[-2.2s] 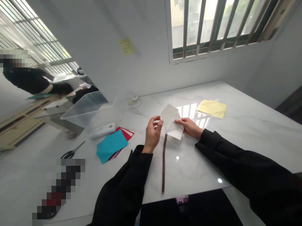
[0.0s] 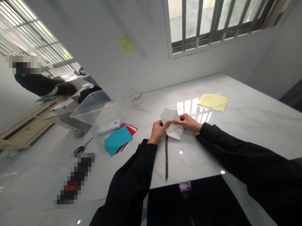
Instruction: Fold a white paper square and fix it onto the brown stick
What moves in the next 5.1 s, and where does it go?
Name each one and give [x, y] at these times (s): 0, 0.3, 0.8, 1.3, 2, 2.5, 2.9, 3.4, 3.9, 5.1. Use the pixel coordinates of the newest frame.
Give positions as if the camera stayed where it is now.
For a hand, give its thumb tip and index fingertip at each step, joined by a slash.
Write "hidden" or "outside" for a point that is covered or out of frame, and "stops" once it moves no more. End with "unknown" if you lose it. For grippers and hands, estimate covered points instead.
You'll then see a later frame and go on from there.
white paper square: [172, 123] [172, 122] [172, 121] [172, 122] [177, 113] [176, 113] [176, 114] [175, 113] [172, 116] [170, 117]
left hand: [172, 122]/[170, 122] [171, 121]/[171, 121] [170, 121]/[170, 120] [171, 121]/[170, 121] [171, 125]/[170, 118] [172, 124]/[170, 123] [172, 125]/[170, 124] [173, 124]/[169, 118] [173, 123]/[161, 112] [171, 120]/[170, 119]
right hand: [172, 122]/[173, 125] [172, 121]/[173, 123] [173, 120]/[174, 123] [172, 121]/[172, 122] [176, 114]/[176, 115] [175, 115]/[174, 116] [175, 115]/[174, 116] [174, 117]/[173, 119] [173, 119]/[172, 121] [173, 119]/[176, 125]

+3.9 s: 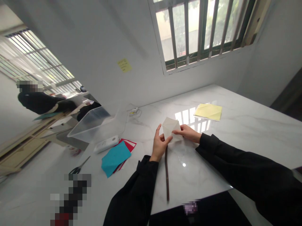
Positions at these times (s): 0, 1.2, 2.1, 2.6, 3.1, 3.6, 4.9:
white paper square: [171, 129] [170, 130] [162, 129] [168, 131] stops
left hand: [173, 136]/[160, 125] [171, 133]/[170, 132] [164, 131]/[163, 130] [170, 134]/[169, 133] [168, 133]/[168, 132] [169, 133]/[168, 132] [170, 135]/[169, 134]

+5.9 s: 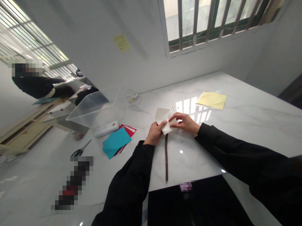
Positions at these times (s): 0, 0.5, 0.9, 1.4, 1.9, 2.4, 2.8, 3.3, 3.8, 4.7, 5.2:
white paper square: [165, 120] [166, 121] [166, 121] [167, 120] [162, 117] [160, 117] [167, 120] [169, 118] [171, 112] [174, 109] [174, 110]
left hand: [168, 121]/[169, 119] [169, 121]/[169, 120] [169, 121]/[169, 120] [170, 122]/[169, 121] [165, 119]/[165, 118] [163, 118]/[163, 117] [169, 122]/[168, 122] [169, 120]/[170, 119] [173, 124]/[171, 126] [173, 123]/[168, 118] [173, 124]/[170, 125]
right hand: [170, 126]/[169, 122] [170, 123]/[171, 123] [170, 123]/[171, 123] [170, 123]/[169, 111] [170, 121]/[173, 124] [171, 118]/[173, 125] [169, 123]/[170, 125] [170, 121]/[171, 122] [173, 116]/[174, 117] [175, 113]/[175, 114] [175, 113]/[175, 114]

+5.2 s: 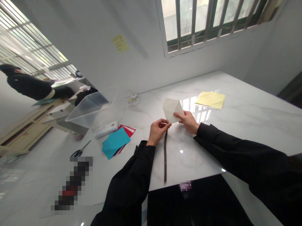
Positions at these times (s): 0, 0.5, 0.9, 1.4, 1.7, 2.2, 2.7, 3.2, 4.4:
white paper square: [173, 110] [175, 109] [174, 109] [169, 120] [168, 121] [169, 123] [169, 121] [169, 121] [168, 123]
left hand: [172, 124]/[169, 125] [168, 120]/[165, 120] [169, 122]/[165, 116] [161, 118]/[157, 111] [156, 117]/[161, 115] [168, 122]/[163, 113] [163, 120]/[162, 113] [159, 117]/[158, 118] [169, 123]/[165, 121]
right hand: [174, 113]/[174, 114] [175, 112]/[174, 113] [175, 112]/[174, 114] [170, 121]/[170, 124] [170, 123]/[171, 126] [169, 124]/[170, 126] [170, 121]/[169, 123] [171, 121]/[170, 123] [169, 123]/[171, 126]

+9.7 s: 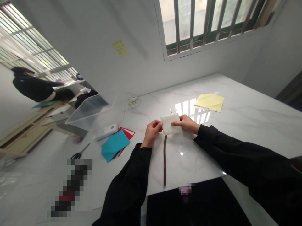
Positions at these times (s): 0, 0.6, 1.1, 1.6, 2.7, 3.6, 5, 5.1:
white paper square: [171, 124] [171, 126] [171, 126] [170, 124] [157, 122] [160, 123] [163, 123] [163, 123]
small pin: hidden hidden hidden hidden [173, 110] [176, 112] [165, 123] [165, 123]
left hand: [164, 123]/[161, 126] [162, 120]/[161, 124] [161, 120]/[160, 124] [170, 126]/[169, 121] [158, 122]/[156, 119] [161, 123]/[159, 120] [164, 124]/[163, 121] [164, 123]/[163, 121]
right hand: [171, 124]/[171, 125] [171, 127]/[170, 127] [171, 127]/[170, 127] [171, 125]/[170, 125] [173, 112]/[173, 110] [175, 112]/[176, 113] [165, 124]/[165, 124] [165, 124]/[165, 124]

